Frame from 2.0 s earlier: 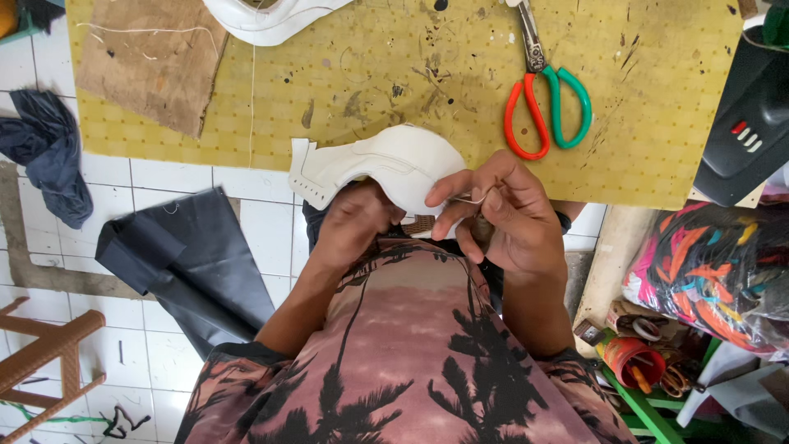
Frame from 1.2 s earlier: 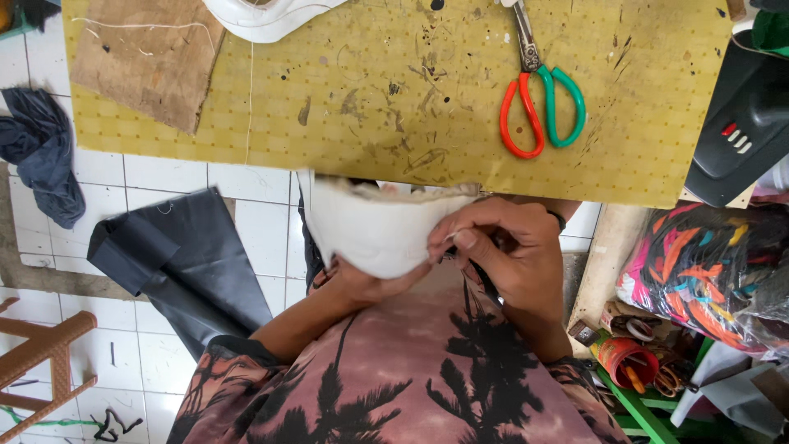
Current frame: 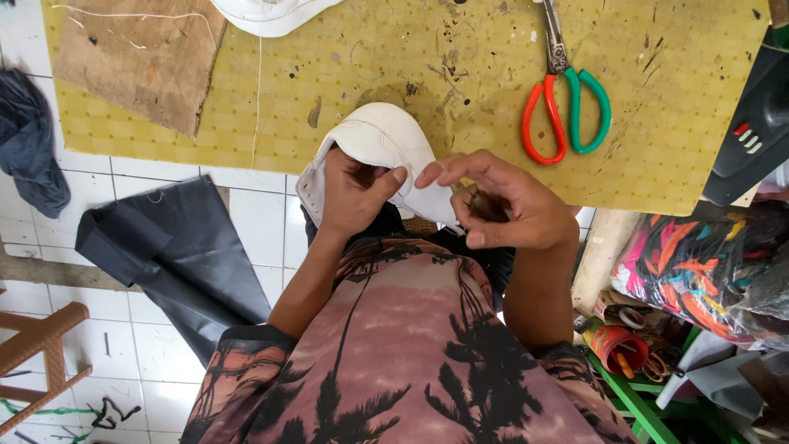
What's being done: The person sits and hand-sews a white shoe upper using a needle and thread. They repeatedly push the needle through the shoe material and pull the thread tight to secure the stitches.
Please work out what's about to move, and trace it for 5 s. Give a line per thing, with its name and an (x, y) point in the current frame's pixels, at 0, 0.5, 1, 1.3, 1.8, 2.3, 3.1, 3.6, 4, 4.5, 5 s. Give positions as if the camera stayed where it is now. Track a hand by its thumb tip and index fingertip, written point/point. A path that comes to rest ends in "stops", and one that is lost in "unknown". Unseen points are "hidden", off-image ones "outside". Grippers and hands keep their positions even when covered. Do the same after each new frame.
white shoe upper: (382, 146) (370, 146) (373, 145) (379, 157) (379, 171) (372, 172) (389, 170) (381, 188) (360, 183) (348, 177) (335, 169)
sewing needle with dark handle: (483, 203) (460, 202) hidden hidden hidden hidden hidden hidden hidden hidden hidden
white sewing thread: (456, 189) (431, 158) (432, 163) (434, 165) (410, 227) (451, 234) (483, 239) hidden hidden hidden (470, 242)
left hand: (401, 165)/(403, 163) (389, 162)/(392, 141) (401, 169)/(391, 180) (402, 179)/(390, 193) (398, 187)/(392, 202) (391, 192)/(384, 211) (398, 192)/(399, 175) (387, 211)/(376, 157) (326, 202)/(333, 203) (336, 182)/(344, 154) (357, 198)/(344, 168)
right hand: (465, 237)/(440, 183) (432, 207)/(435, 151) (414, 208)/(420, 148) (442, 172)/(446, 133) (425, 225)/(483, 157) (410, 196)/(398, 150) (521, 302)/(521, 300) (421, 234)/(431, 205) (381, 213)/(386, 190) (368, 198)/(364, 196) (356, 187)/(356, 189)

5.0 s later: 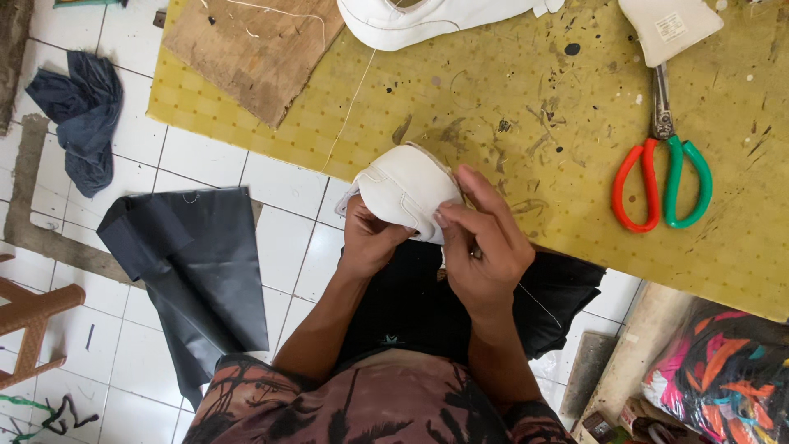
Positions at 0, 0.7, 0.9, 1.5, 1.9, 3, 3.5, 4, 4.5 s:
white shoe upper: (407, 189) (362, 148) (362, 151) (356, 160) (358, 161) (433, 169) (417, 173) stops
sewing needle with dark handle: hidden (421, 187) (419, 189) hidden hidden (568, 234) (465, 242) stops
white sewing thread: (533, 300) (488, 261) (491, 262) (493, 252) (495, 262) (422, 229) hidden hidden hidden
left hand: (414, 228)/(408, 194) (382, 186)/(377, 159) (383, 193)/(377, 170) (382, 195)/(376, 203) (379, 201)/(376, 201) (438, 197)/(431, 169) (431, 214)/(418, 198) (430, 213)/(419, 206) (431, 213)/(417, 208)
right hand: (438, 207)/(438, 208) (397, 166)/(403, 174) (402, 171)/(407, 177) (401, 187)/(409, 193) (404, 186)/(410, 192) (547, 223)/(561, 181) (445, 216)/(440, 203) (449, 212)/(445, 197) (452, 209)/(445, 197)

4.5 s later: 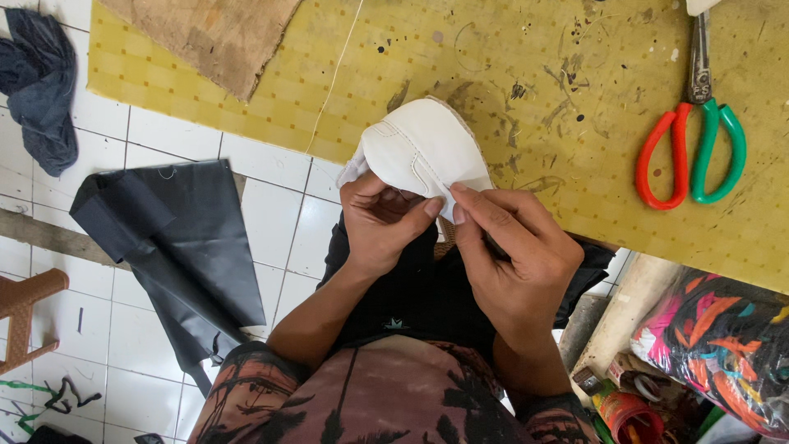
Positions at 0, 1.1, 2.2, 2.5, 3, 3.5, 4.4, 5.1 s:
white shoe upper: (422, 152) (423, 150) (430, 150) (437, 163) (443, 162) (440, 157) (448, 156) (448, 158)
sewing needle with dark handle: (486, 237) (498, 232) (501, 190) (475, 176) hidden hidden (546, 238) (529, 240)
white sewing thread: hidden hidden (418, 187) (426, 184) (423, 172) (446, 164) (526, 188) (506, 220)
left hand: (439, 200)/(422, 195) (443, 201)/(429, 189) (443, 194)/(449, 187) (445, 195)/(440, 205) (441, 174)/(443, 190) (463, 176)/(464, 175) (454, 180)/(450, 203) (450, 184)/(446, 197)
right hand: (466, 199)/(458, 186) (470, 197)/(456, 186) (474, 172)/(484, 184) (495, 168)/(502, 168) (510, 171)/(516, 177) (503, 165)/(514, 163) (562, 197)/(558, 198) (489, 247)/(504, 197)

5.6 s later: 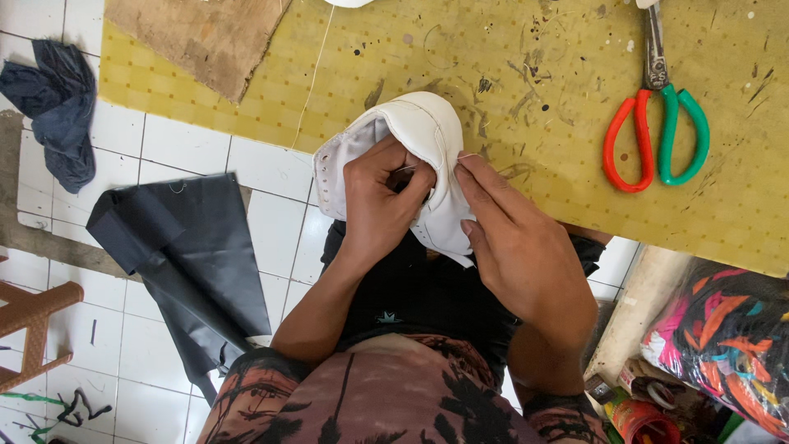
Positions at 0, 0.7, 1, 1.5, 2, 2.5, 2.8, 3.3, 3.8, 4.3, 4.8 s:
sewing needle with dark handle: (590, 228) (732, 243) (471, 217) (482, 207) (493, 213) (505, 219) (487, 213) (483, 218) (490, 210) (484, 216) (479, 223)
white sewing thread: (466, 157) (585, 178) (495, 155) (497, 157) (498, 159) (556, 164) (554, 164) (553, 164) (558, 163) (537, 160) (535, 160)
left hand: (423, 164)/(412, 190) (377, 135)/(399, 167) (363, 141)/(386, 170) (417, 171)/(421, 153) (424, 182)/(424, 156) (421, 184)/(423, 173) (418, 187)/(422, 173) (418, 191)/(420, 173) (439, 203)/(432, 161) (431, 181)/(421, 171) (425, 183)/(415, 171)
right hand: (467, 222)/(454, 175) (708, 201)/(746, 182) (428, 184)/(460, 145) (439, 179)/(458, 151) (543, 159)/(540, 165) (472, 178)/(477, 166) (461, 177)/(458, 183) (453, 184)/(452, 194) (467, 180)/(465, 174) (468, 223)/(459, 184) (457, 190)/(447, 170)

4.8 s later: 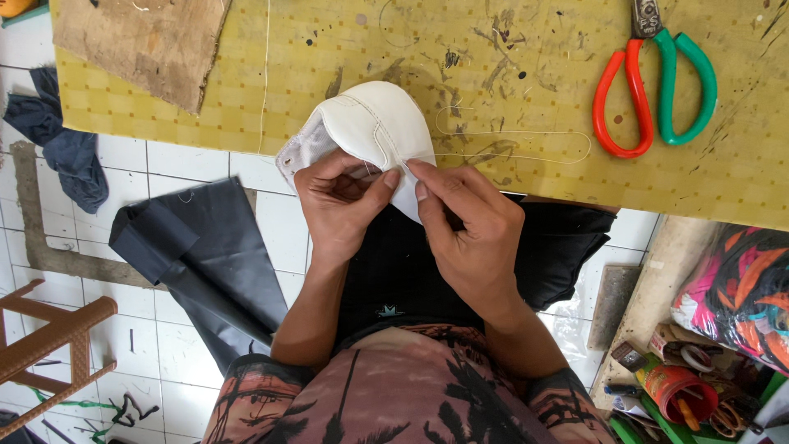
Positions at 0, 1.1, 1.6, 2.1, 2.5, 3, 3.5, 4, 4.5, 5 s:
white shoe upper: (374, 133) (370, 132) (368, 133) (366, 138) (381, 143) (384, 145) (387, 140) (387, 139) (392, 138) (396, 139)
sewing needle with dark handle: (449, 213) (448, 210) (442, 195) (431, 169) (467, 159) (446, 152) (475, 177) (509, 206) (491, 211) (489, 205)
white sewing thread: (512, 134) (510, 135) (509, 134) (557, 143) (380, 183) (381, 153) (398, 156) (469, 157) (476, 161) (480, 152)
left hand: (396, 173)/(384, 162) (400, 173)/(387, 165) (402, 173)/(385, 177) (404, 174)/(396, 183) (393, 185)/(391, 192) (400, 157)/(405, 168) (409, 164)/(412, 177) (408, 165)/(411, 167) (413, 158)/(409, 162) (418, 161)/(398, 166)
right hand: (422, 180)/(407, 160) (424, 176)/(405, 162) (418, 173)/(408, 162) (411, 159)/(422, 184) (441, 153)/(438, 157) (459, 153)/(465, 151) (446, 157)/(449, 160) (501, 157)/(498, 163) (492, 168)/(488, 169) (492, 159)/(488, 162)

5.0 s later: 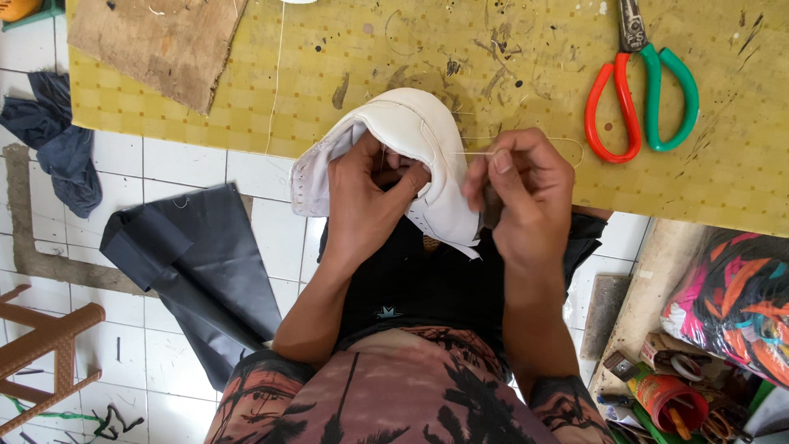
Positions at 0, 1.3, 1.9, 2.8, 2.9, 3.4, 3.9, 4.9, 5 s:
white shoe upper: (401, 141) (400, 142) (396, 138) (396, 140) (397, 139) (394, 142) (398, 143) (390, 152) (391, 151)
sewing needle with dark handle: (489, 203) hidden (475, 201) (477, 211) (477, 213) (478, 209) (476, 209) (484, 220) (524, 205)
white sewing thread: (481, 153) (512, 131) (619, 162) (582, 163) (577, 163) (580, 194) (580, 193) (595, 194) (497, 152)
left hand: (421, 161)/(402, 166) (426, 161)/(382, 195) (401, 157)/(394, 199) (419, 168)/(419, 157) (420, 168)/(420, 157) (426, 168)/(425, 163) (430, 174)/(426, 180) (433, 180)/(424, 177) (416, 174)/(409, 175)
right hand: (493, 159)/(488, 163) (578, 124)/(574, 115) (426, 182)/(457, 132) (476, 159)/(466, 170) (489, 164)/(477, 179) (426, 196)/(459, 153) (425, 193)/(457, 187) (447, 213)/(451, 177) (491, 194)/(492, 148)

